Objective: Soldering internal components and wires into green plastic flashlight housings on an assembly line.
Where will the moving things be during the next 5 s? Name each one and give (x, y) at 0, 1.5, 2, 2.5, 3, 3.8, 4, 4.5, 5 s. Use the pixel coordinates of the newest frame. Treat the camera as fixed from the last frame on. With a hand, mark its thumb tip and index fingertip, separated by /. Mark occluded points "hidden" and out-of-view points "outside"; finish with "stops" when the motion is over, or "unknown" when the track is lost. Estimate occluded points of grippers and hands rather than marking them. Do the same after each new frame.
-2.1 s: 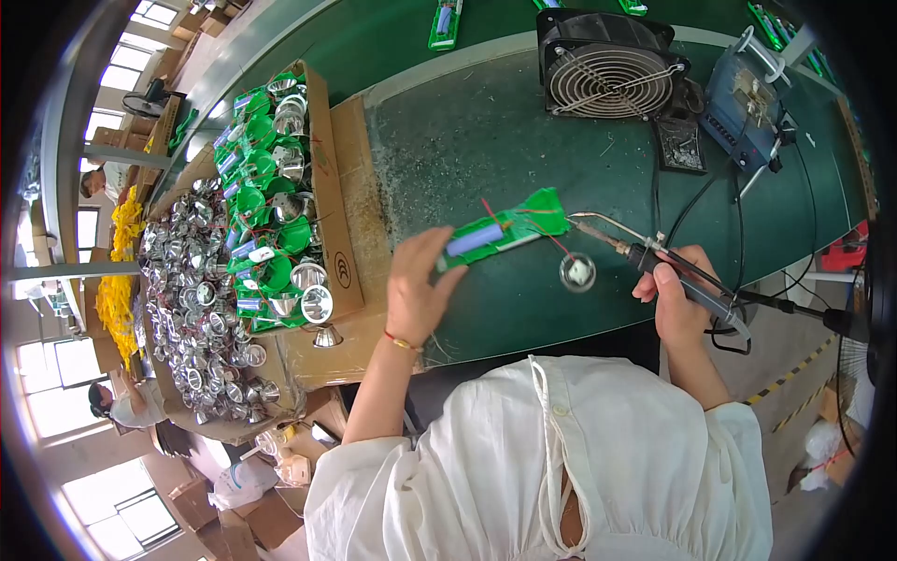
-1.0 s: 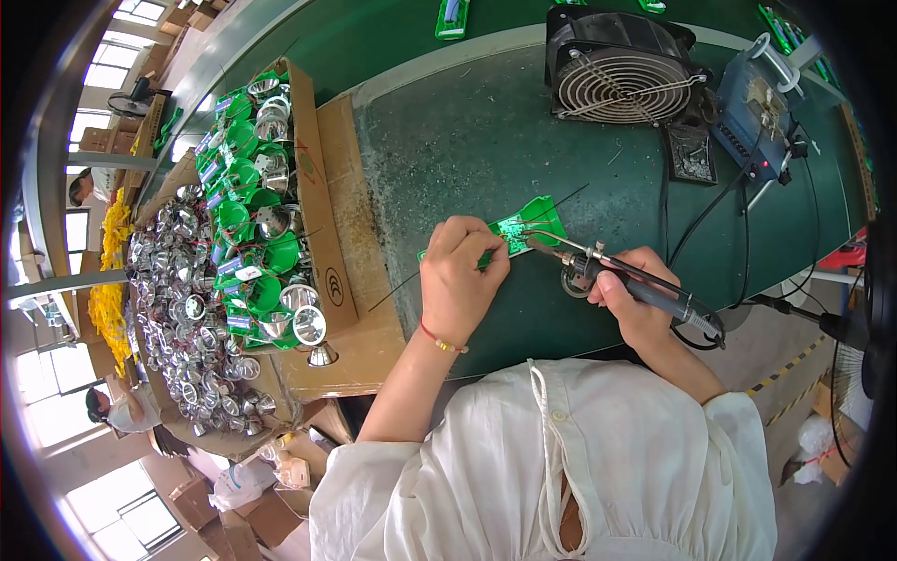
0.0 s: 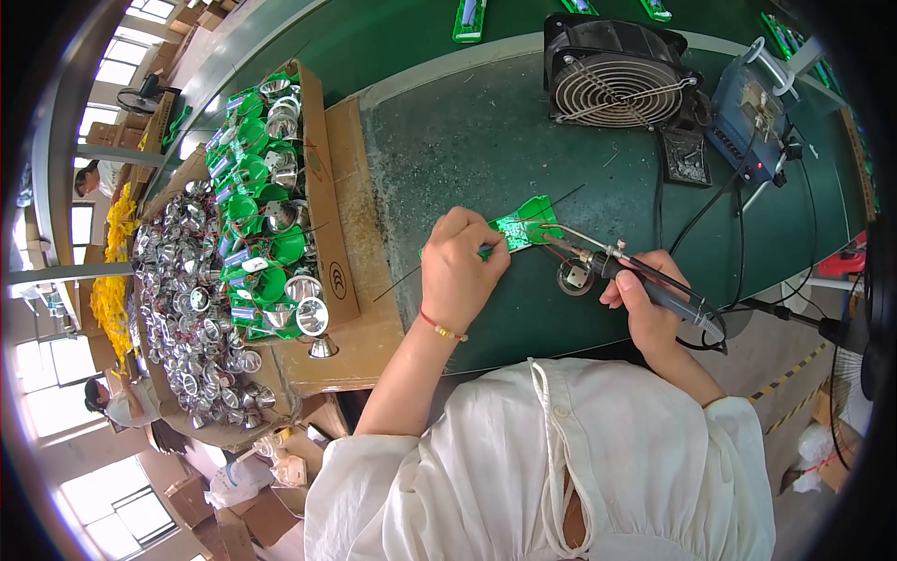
soldering iron with solder feeder: (629, 276) (616, 278) (621, 276) (632, 271) (658, 245) (642, 244) (638, 252) (646, 253) (695, 249)
green flashlight housing with reflector: (496, 234) (496, 238) (497, 237) (492, 235) (436, 91) (413, 38) stops
green flashlight housing with reflector: hidden hidden hidden hidden hidden hidden hidden (205, 205) (466, 227)
green flashlight housing with reflector: hidden hidden hidden hidden hidden hidden hidden (230, 223) (495, 262)
left hand: (496, 241)/(493, 240) (498, 260)/(499, 254) (498, 259)/(499, 253) (492, 257)/(494, 250) (420, 131)/(400, 107) (234, 272)/(229, 251) (264, 268)/(264, 234) (232, 250)/(213, 221) (537, 261)/(541, 242)
right hand: (622, 270)/(623, 262) (606, 272)/(612, 271) (615, 267)/(620, 265) (625, 261)/(627, 259) (648, 237)/(650, 237) (638, 235)/(637, 237) (636, 242)/(635, 241) (648, 243)/(644, 240) (704, 240)/(697, 237)

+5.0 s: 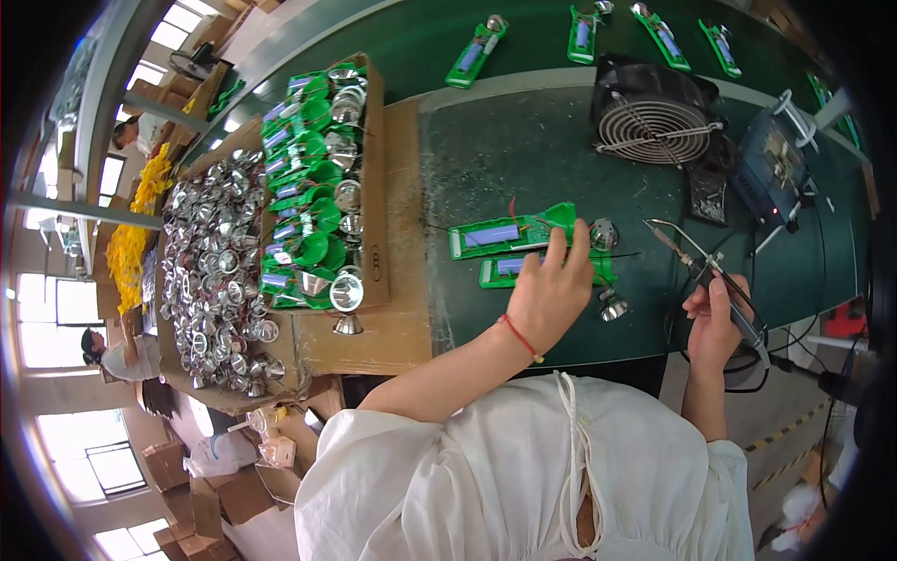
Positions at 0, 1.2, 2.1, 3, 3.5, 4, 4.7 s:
soldering iron with solder feeder: (711, 283) (627, 282) (625, 280) (727, 280) (707, 284) (666, 293) (631, 294)
green flashlight housing with reflector: (510, 233) (524, 232) hidden (526, 230) stops
green flashlight housing with reflector: (530, 271) (553, 284) stops
left hand: (569, 274)/(575, 257) (520, 242)/(522, 235) unknown
right hand: (719, 275)/(714, 273) (608, 273)/(617, 271) (610, 272)/(616, 270) (716, 267)/(724, 261) (700, 280)/(708, 270) (656, 292)/(666, 277) (614, 289)/(622, 282)

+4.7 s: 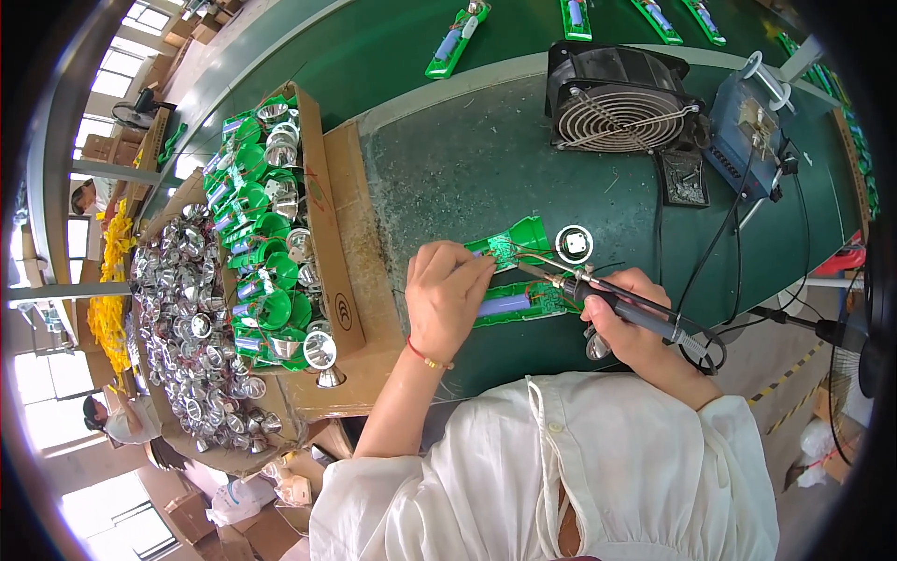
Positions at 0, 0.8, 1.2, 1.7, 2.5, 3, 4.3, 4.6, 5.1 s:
soldering iron with solder feeder: (610, 300) (607, 300) (617, 293) (648, 273) (670, 271) (660, 297) (622, 313) (635, 311) (639, 308)
green flashlight housing with reflector: (486, 250) (488, 253) (487, 252) (485, 250) (392, 71) stops
green flashlight housing with reflector: (526, 302) (526, 302) (526, 302) (526, 302) (526, 302) (516, 266) (521, 266) stops
left hand: (488, 267)/(488, 260) (492, 272)/(493, 265) (490, 269)/(490, 262) (468, 277)/(462, 236) (437, 168)/(423, 145) (486, 291)/(479, 244) (508, 279)/(507, 274) stops
right hand: (591, 299)/(599, 288) (589, 295)/(598, 289) (602, 289)/(609, 283) (642, 265)/(645, 258) (664, 262)/(666, 260) (652, 288)/(654, 282) (609, 305)/(614, 300) (619, 303)/(621, 301) (635, 302)/(635, 291)

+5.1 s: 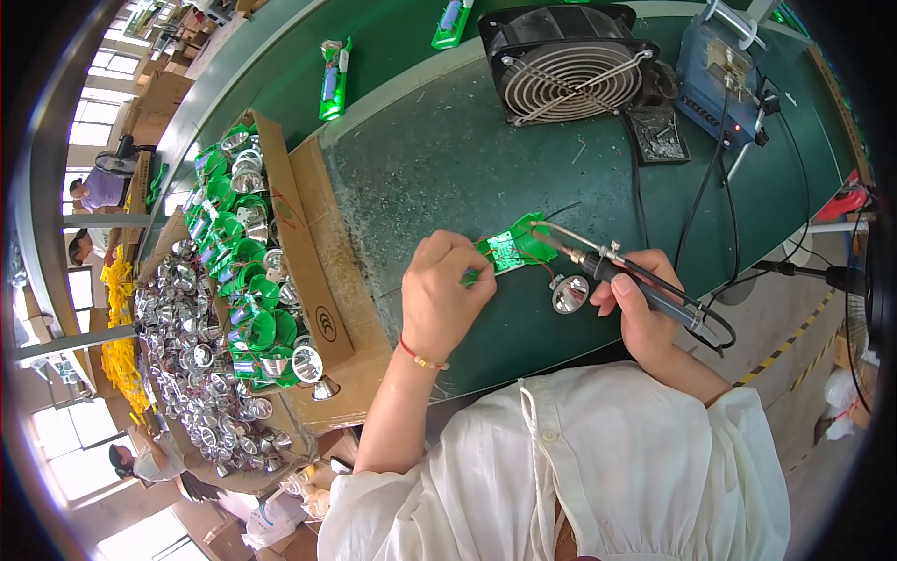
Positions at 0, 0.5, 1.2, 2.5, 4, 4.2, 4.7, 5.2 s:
soldering iron with solder feeder: (625, 280) (633, 280) (629, 286) (618, 288) (672, 237) (657, 243) stops
green flashlight housing with reflector: (495, 254) (481, 253) (484, 254) (486, 254) (470, 244) (323, 99) (335, 82) (335, 82)
left hand: (481, 266)/(479, 261) (359, 300)/(379, 283) (422, 283)/(434, 257) (490, 272)/(493, 268) (435, 283)/(427, 238) (358, 126)/(326, 118) (272, 109)/(263, 105) (228, 212)/(227, 199)
right hand: (618, 274)/(619, 263) (630, 276)/(627, 264) (624, 279)/(624, 270) (598, 283)/(605, 275) (661, 235)/(668, 220) (645, 240)/(651, 227) stops

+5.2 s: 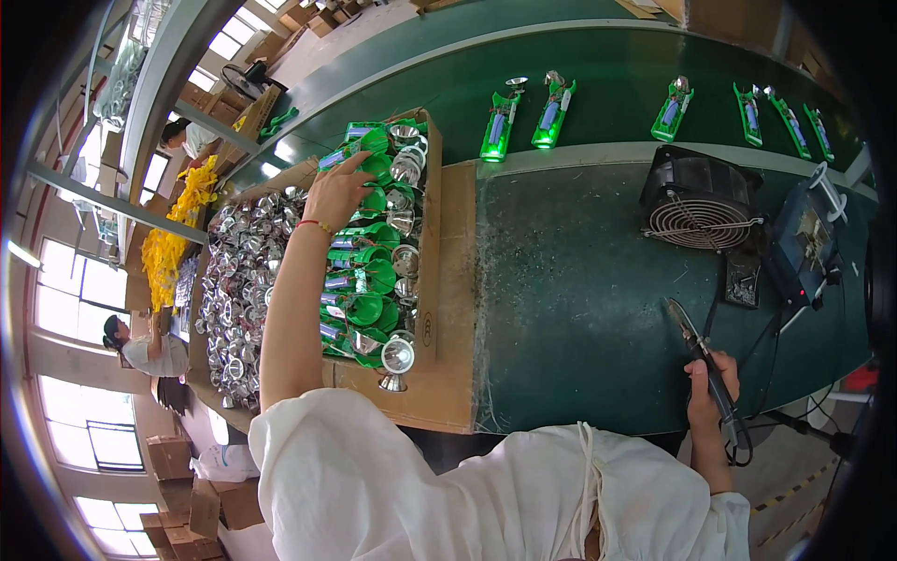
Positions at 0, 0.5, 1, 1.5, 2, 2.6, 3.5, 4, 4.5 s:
soldering iron with solder feeder: (706, 367) (706, 365) (712, 357) (721, 361) (714, 369) (673, 376) (662, 368) (669, 366) (681, 369)
green flashlight housing with reflector: hidden (356, 175) (510, 212) (575, 295) (578, 298) (582, 308) stops
green flashlight housing with reflector: hidden hidden (500, 236) (551, 377) stops
left hand: (365, 188)/(369, 176) (359, 168)/(363, 160) (485, 213)/(509, 199) (591, 374)/(608, 360) (553, 316)/(574, 272) (582, 317)/(585, 310) (573, 319)/(573, 319) (573, 319)/(573, 319) (574, 314)/(570, 313)
right hand: (699, 359)/(706, 351) (700, 357)/(706, 348) (706, 356)/(711, 348) (716, 355)/(719, 349) (710, 365)/(715, 355) (660, 373)/(670, 361) (650, 358)/(657, 357) (660, 360)/(665, 354) (678, 362)/(681, 356)

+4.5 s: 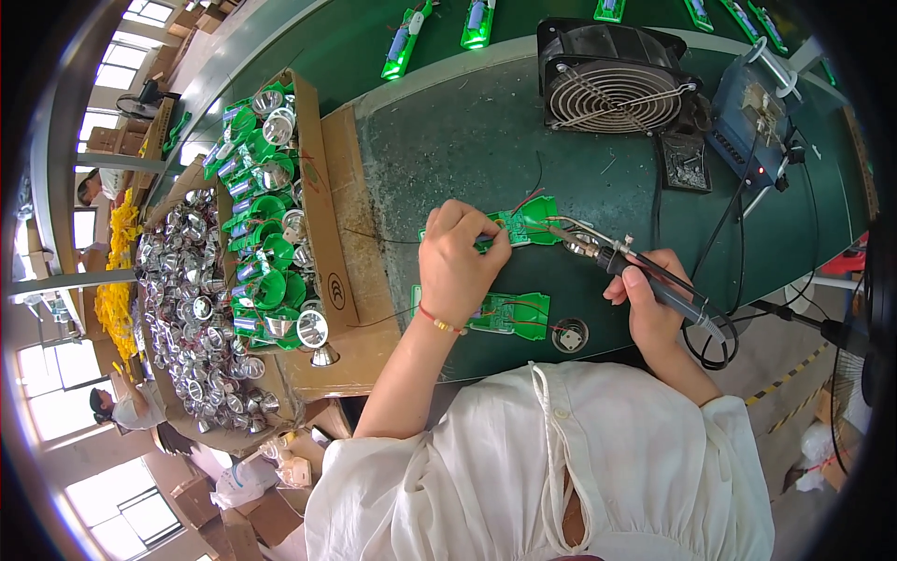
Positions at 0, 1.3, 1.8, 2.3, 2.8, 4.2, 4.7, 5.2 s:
soldering iron with solder feeder: (635, 273) (623, 283) (620, 281) (640, 272) (661, 254) (672, 286) (622, 299) (615, 296)
green flashlight housing with reflector: (498, 227) (501, 231) (502, 233) (500, 229) (395, 96) (382, 57) stops
green flashlight housing with reflector: (484, 311) (484, 311) (484, 311) (484, 311) (484, 311) (498, 250) stops
left hand: (493, 234)/(486, 234) (500, 251)/(501, 243) (501, 247)/(501, 245) (496, 245)/(498, 238) (399, 148)/(372, 125) (491, 260)/(497, 241) (501, 257)/(502, 248) (502, 257)/(501, 254)
right hand: (629, 266)/(632, 258) (609, 275)/(616, 273) (607, 273)/(612, 271) (631, 264)/(633, 258) (654, 243)/(655, 242) (671, 285)/(673, 276) (604, 297)/(612, 288) (599, 287)/(606, 283)

